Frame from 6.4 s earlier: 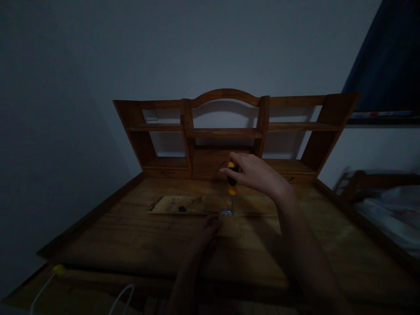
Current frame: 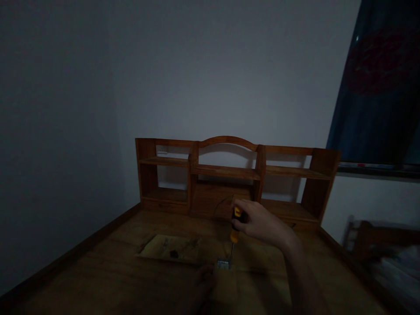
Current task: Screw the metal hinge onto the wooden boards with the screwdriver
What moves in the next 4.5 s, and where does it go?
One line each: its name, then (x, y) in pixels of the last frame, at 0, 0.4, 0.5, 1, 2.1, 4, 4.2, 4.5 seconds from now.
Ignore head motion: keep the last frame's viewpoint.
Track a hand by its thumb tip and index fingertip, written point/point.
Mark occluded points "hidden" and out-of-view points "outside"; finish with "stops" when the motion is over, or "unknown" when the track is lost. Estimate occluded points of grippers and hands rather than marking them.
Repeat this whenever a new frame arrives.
left hand: (215, 267)/(217, 268) (223, 272)/(220, 268) (222, 270)/(220, 268) (218, 269)/(218, 271) (217, 273)/(216, 272) stops

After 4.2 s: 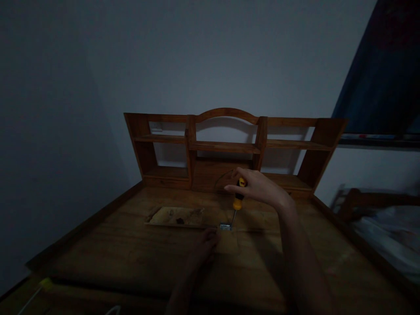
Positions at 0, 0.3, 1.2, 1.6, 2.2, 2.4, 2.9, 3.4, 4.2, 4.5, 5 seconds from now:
right hand: (230, 190)/(235, 182) (241, 193)/(234, 182) (234, 188)/(233, 183) (230, 188)/(234, 183) (227, 192)/(223, 180) (235, 194)/(223, 182) (233, 189)/(225, 174) (226, 189)/(226, 178) (228, 191)/(227, 182) (233, 195)/(226, 179) (233, 194)/(227, 180)

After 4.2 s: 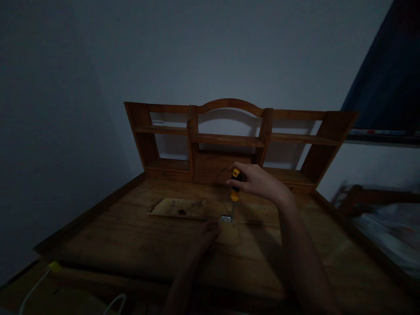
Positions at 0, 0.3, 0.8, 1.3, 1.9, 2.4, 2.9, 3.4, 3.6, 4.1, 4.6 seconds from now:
left hand: (222, 226)/(220, 224) (221, 226)/(220, 225) (222, 225)/(220, 225) (221, 225)/(219, 224) (220, 224)/(218, 223) (228, 234)/(229, 221) (225, 231)/(231, 221) stops

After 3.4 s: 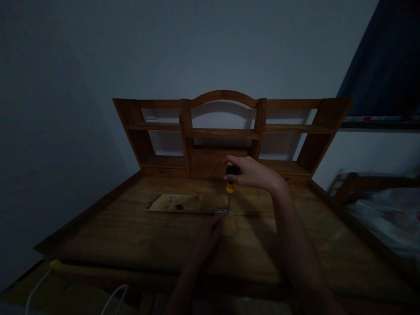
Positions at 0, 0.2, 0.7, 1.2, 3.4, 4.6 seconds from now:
left hand: (221, 223)/(226, 213) (221, 223)/(227, 213) (221, 223)/(227, 213) (221, 223)/(226, 212) (211, 217)/(209, 207) (210, 220)/(210, 210)

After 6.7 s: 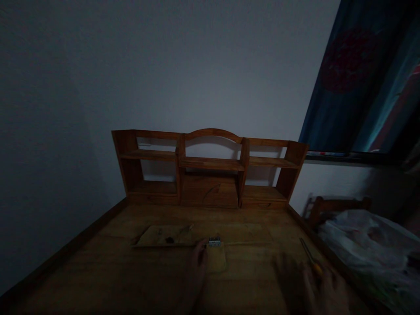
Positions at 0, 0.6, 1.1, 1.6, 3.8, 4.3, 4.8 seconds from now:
small square wooden board: (216, 257) (214, 259) (214, 259) (214, 243) hidden hidden (216, 251)
left hand: (205, 251)/(207, 242) (206, 250)/(209, 242) (206, 251)/(208, 241) (199, 245)/(200, 237) (194, 236)/(197, 229) (194, 236)/(196, 229) unknown

